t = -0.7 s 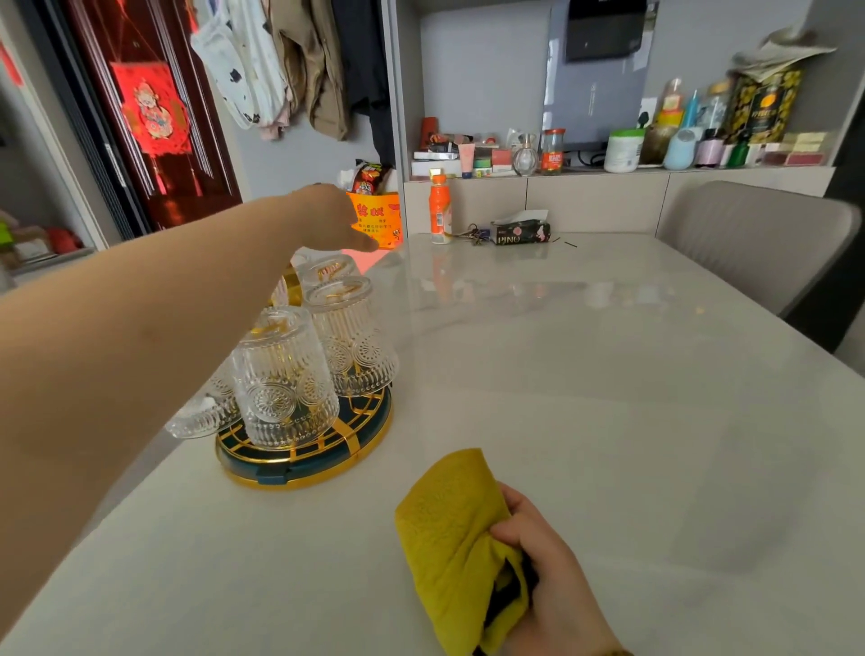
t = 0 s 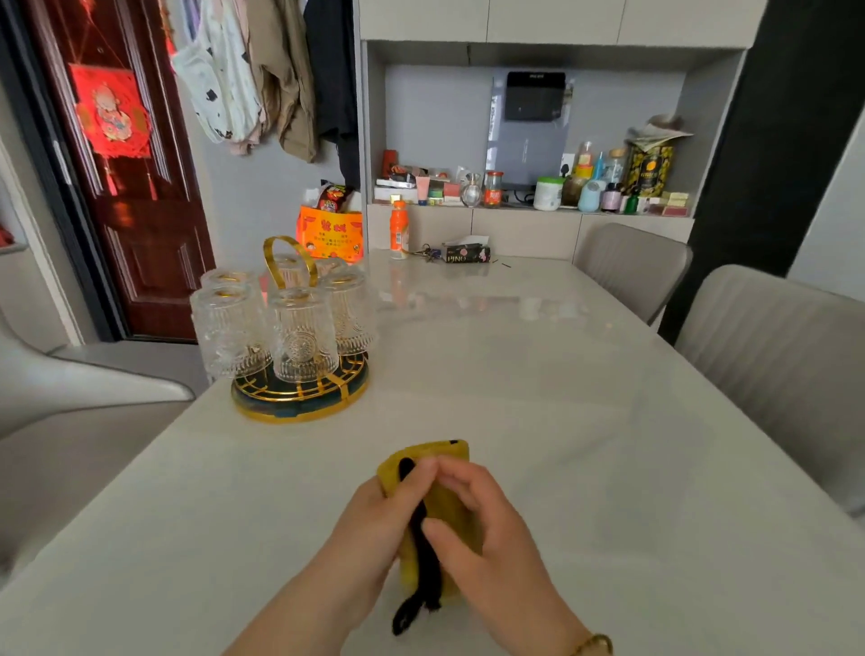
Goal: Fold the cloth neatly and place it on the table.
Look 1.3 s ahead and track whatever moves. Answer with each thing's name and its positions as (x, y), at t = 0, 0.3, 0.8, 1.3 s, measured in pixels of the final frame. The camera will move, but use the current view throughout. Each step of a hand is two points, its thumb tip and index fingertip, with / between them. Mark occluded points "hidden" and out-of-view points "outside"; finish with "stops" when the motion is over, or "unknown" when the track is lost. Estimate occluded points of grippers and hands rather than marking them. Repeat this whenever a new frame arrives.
yellow cloth with black trim: (430, 514) (516, 574) (697, 587) outside
left hand: (434, 455)/(457, 467) (496, 499)/(538, 511) (626, 502)/(692, 534) (734, 565)/(710, 520)
right hand: (412, 513)/(418, 461) (489, 580)/(515, 505) (762, 527)/(728, 511) outside

